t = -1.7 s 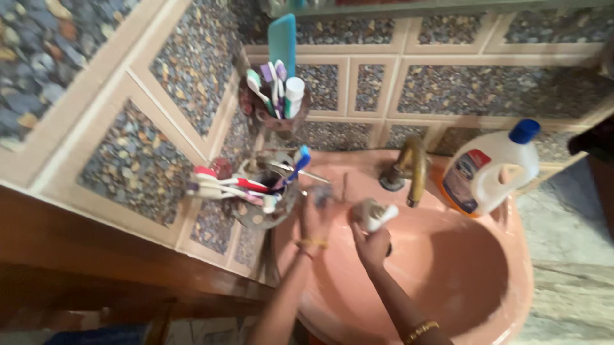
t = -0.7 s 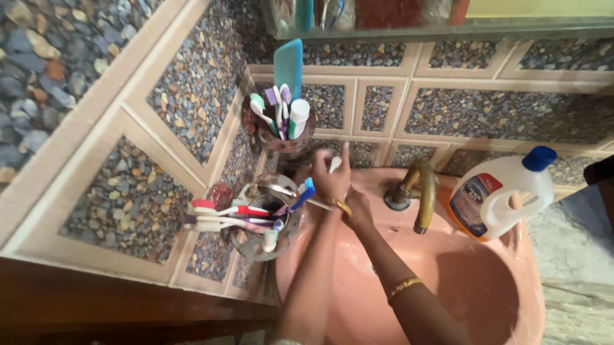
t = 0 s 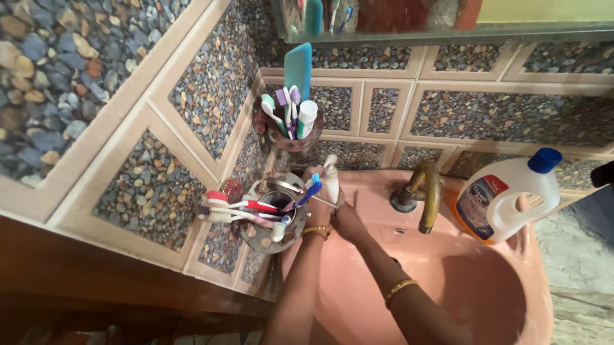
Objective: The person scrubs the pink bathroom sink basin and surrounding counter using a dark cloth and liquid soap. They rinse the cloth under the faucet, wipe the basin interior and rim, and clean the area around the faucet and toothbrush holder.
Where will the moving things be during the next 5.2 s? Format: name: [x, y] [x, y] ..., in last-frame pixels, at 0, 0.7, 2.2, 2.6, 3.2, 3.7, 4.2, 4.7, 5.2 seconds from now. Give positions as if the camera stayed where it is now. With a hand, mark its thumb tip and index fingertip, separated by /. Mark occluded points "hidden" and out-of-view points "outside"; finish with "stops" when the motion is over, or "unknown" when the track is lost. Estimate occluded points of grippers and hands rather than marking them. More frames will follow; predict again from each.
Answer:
white pump soap bottle: [329, 182] [313, 174] stops
large translucent bottle with blue cap: [505, 197] [505, 197] [350, 201] [340, 173] [339, 179] stops
dark grey scrubbing cloth: hidden hidden hidden hidden hidden [367, 242] [411, 240] [398, 236] [411, 227]
left hand: [337, 174]/[331, 170] [329, 194]/[316, 193] [322, 197]/[307, 183] [321, 194]/[310, 179] [312, 198]/[302, 184] [378, 239]/[371, 234] [410, 224]/[406, 229] [405, 211]/[394, 222] [399, 223]/[394, 224]
right hand: [326, 213]/[337, 185] [424, 224]/[472, 228] [338, 205]/[359, 200] [330, 180]/[344, 179] [330, 208]/[356, 194] [378, 236]/[368, 232] [429, 220]/[422, 229] [412, 232]/[405, 231] [424, 211]/[417, 214]

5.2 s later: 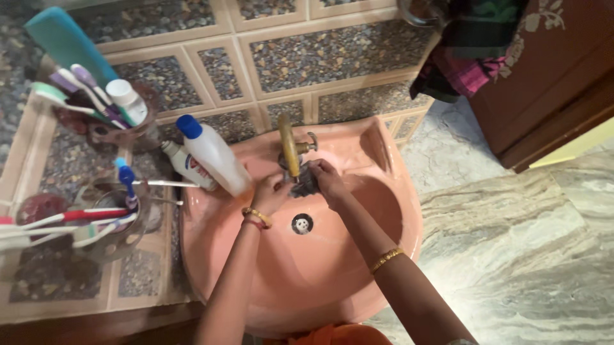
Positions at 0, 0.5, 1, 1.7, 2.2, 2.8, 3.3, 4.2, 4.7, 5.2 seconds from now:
dark grey scrubbing cloth: [304, 182] [288, 187] [286, 184] [276, 159] [283, 171] [344, 149] [339, 149] [305, 133] [275, 119] [263, 119]
left hand: [293, 183]/[290, 186] [260, 168]/[266, 169] [264, 160]/[268, 163] [299, 180]/[284, 159] [299, 184]/[292, 172] [349, 171]/[350, 154] [346, 163]/[347, 152] [297, 117]/[293, 118] [294, 152]/[284, 121] [296, 118]/[294, 117]
right hand: [310, 163]/[306, 168] [309, 183]/[304, 179] [300, 174]/[300, 178] [315, 181]/[301, 177] [310, 177]/[303, 173] [355, 168]/[359, 172] [355, 167]/[354, 162] [296, 122]/[282, 121] [283, 124]/[277, 125] [282, 140]/[278, 131]

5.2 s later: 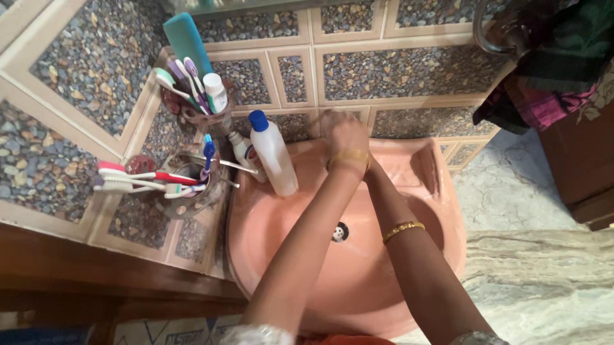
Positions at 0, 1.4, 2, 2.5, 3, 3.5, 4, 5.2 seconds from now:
dark grey scrubbing cloth: [324, 123] [365, 128] [337, 139] [333, 122] [329, 134] [335, 121] [356, 103] [354, 133]
left hand: [355, 126]/[353, 125] [355, 141]/[355, 115] [356, 157]/[337, 133] [348, 168]/[345, 163] [354, 179]/[352, 175] [349, 137]/[342, 120] [355, 121]/[345, 98] [353, 122]/[354, 112]
right hand: [336, 146]/[334, 137] [372, 129]/[364, 127] [338, 134]/[337, 124] [335, 132]/[339, 121] [328, 153]/[341, 122] [344, 119]/[335, 114] [356, 132]/[350, 121] [351, 153]/[351, 150]

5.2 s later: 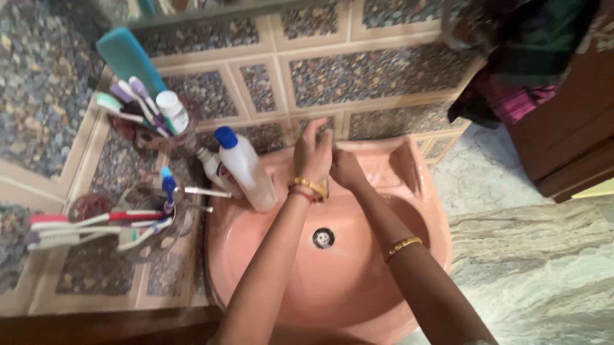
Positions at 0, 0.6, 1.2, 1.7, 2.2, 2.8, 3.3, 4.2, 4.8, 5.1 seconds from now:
dark grey scrubbing cloth: [328, 139] [340, 157] [331, 186] [333, 181] [314, 185] [341, 146] [334, 154] [305, 173] [331, 190] [337, 171]
left hand: [326, 132]/[326, 120] [329, 141]/[330, 137] [336, 190]/[330, 178] [321, 198]/[314, 190] [326, 190]/[322, 182] [348, 154]/[333, 142] [340, 158]/[335, 157] [329, 190]/[310, 180] [348, 199]/[334, 187] [357, 183]/[355, 168]
right hand: [328, 160]/[328, 156] [322, 180]/[323, 172] [329, 190]/[329, 187] [343, 184]/[343, 177] [344, 188]/[340, 163] [345, 185]/[341, 161] [345, 171]/[342, 162] [344, 163]/[342, 166] stops

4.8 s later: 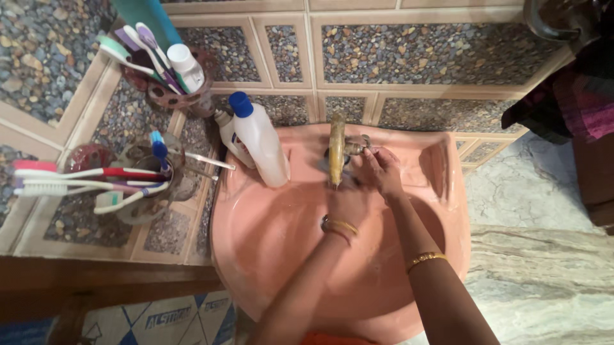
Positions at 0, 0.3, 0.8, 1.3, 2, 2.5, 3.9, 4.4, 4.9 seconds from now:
dark grey scrubbing cloth: [347, 179] [358, 160] [358, 153] [330, 177] [359, 176] [368, 172] [375, 165] [370, 171] [367, 159]
left hand: [363, 193]/[351, 177] [376, 178]/[379, 161] [375, 175]/[373, 165] [347, 190]/[343, 177] [354, 194]/[351, 188] [332, 184]/[327, 154] [330, 194]/[319, 148] [321, 173]/[322, 150] [335, 196]/[320, 153]
right hand: [367, 152]/[364, 155] [366, 154]/[365, 158] [367, 154]/[365, 155] [365, 159]/[365, 152] [420, 163]/[416, 165] [373, 182]/[375, 168] [391, 174]/[388, 170] [362, 199]/[359, 175] [354, 186]/[355, 170]

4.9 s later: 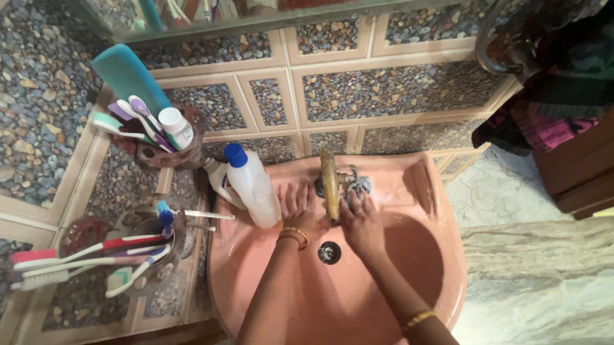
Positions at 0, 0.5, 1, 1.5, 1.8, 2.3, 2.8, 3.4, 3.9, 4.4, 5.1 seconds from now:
white pump soap bottle: [223, 182] [223, 182] [223, 182] [223, 182] [223, 182] [223, 182] [223, 182] [223, 182] [223, 182] [222, 181] [306, 181]
large translucent bottle with blue cap: [253, 187] [253, 187] [253, 187] [254, 183] [268, 179] [317, 236] [390, 240] [409, 171] [400, 175] stops
dark grey scrubbing cloth: [357, 188] [366, 187] [323, 255] [282, 240] [259, 232] [299, 244] [357, 251] [292, 235] [236, 237] [247, 229] [262, 219]
left hand: [331, 227]/[310, 187] [319, 208]/[313, 183] [328, 249]/[323, 221] [272, 226]/[253, 212] [272, 232]/[255, 215] [313, 246]/[302, 221] [365, 254]/[363, 224] [299, 234]/[291, 224] [231, 242]/[228, 233] [265, 229]/[260, 215] [284, 241]/[268, 207]
right hand: [348, 216]/[347, 199] [356, 208]/[356, 192] [321, 242]/[321, 234] [244, 214]/[275, 179] [251, 212]/[275, 188] [307, 253]/[332, 223] [372, 250]/[409, 226] [382, 200]/[419, 172] [344, 212]/[387, 217] [226, 211]/[240, 184] [295, 193]/[303, 178]

